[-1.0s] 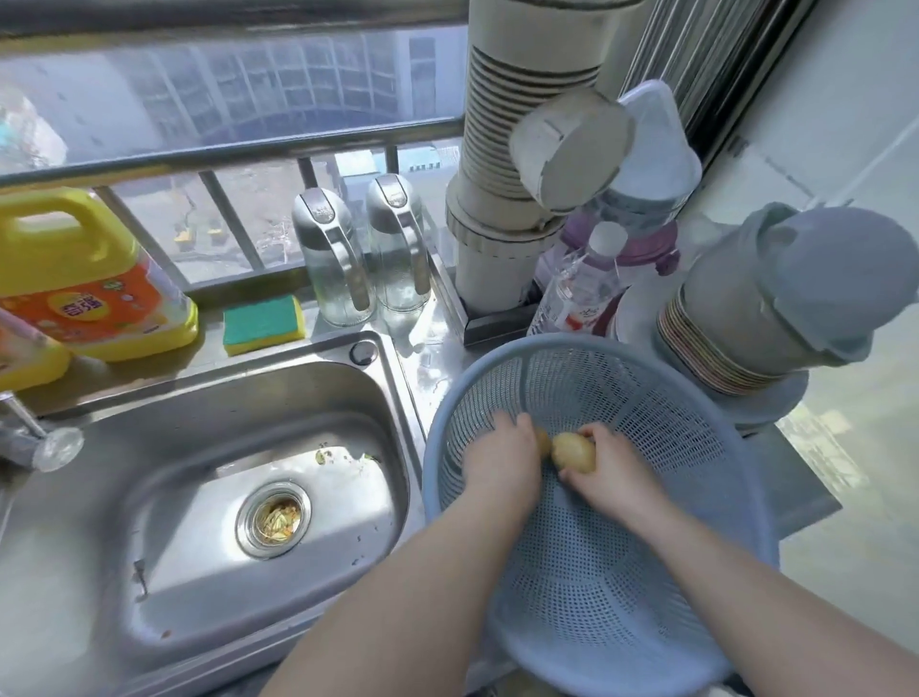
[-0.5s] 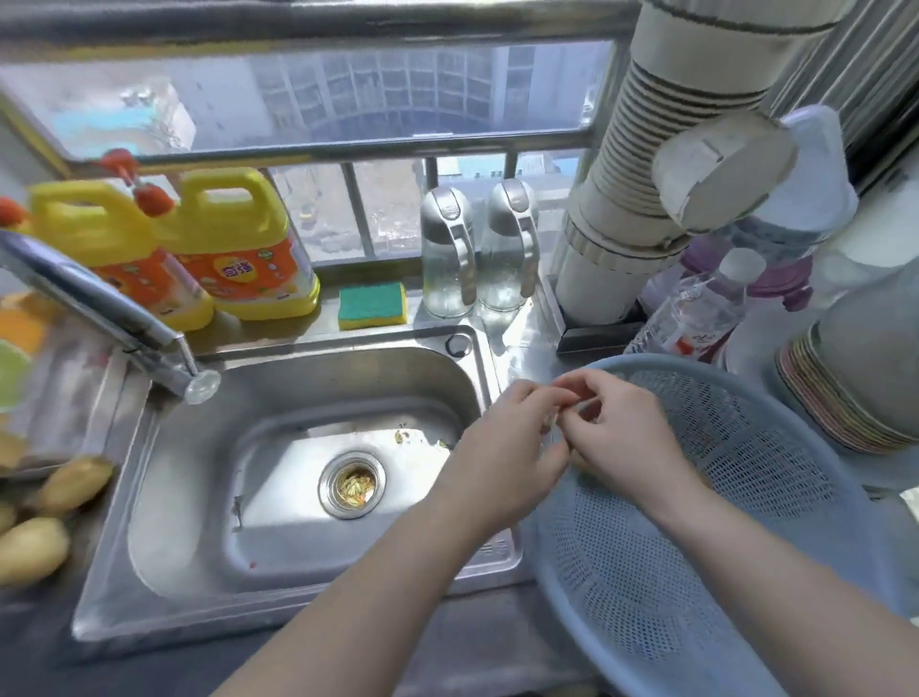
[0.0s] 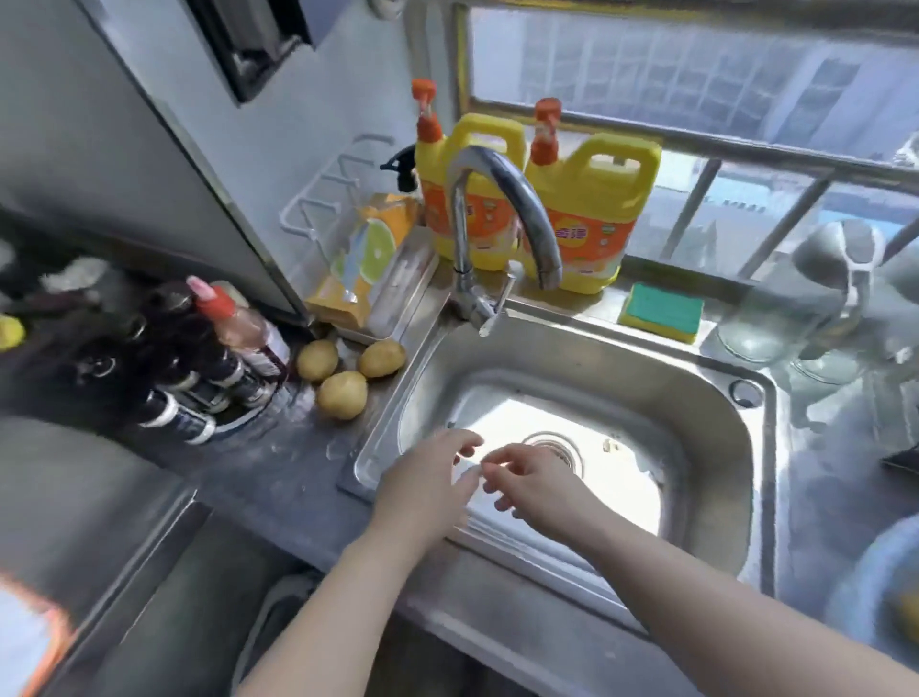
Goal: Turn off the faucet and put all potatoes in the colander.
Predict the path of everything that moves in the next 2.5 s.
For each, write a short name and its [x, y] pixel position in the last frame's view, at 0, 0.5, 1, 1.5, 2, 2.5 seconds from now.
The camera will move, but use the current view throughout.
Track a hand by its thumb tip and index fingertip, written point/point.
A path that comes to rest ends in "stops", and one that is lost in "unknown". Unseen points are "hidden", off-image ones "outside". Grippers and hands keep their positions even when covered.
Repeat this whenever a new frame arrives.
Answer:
oblong yellow potato: [381, 359] [376, 357] [366, 365] [387, 373] [713, 465] outside
pair of yellow potatoes: [333, 382] [324, 357] [350, 379] [354, 390] [666, 476] outside
left hand: [479, 467]/[486, 442] [383, 400]/[351, 364] [383, 416]/[356, 374] [394, 425]/[365, 402] [727, 562]/[685, 496] outside
right hand: [486, 471]/[478, 476] [398, 398]/[387, 374] [389, 386]/[374, 363] [394, 397]/[389, 361] [689, 495]/[700, 459] outside

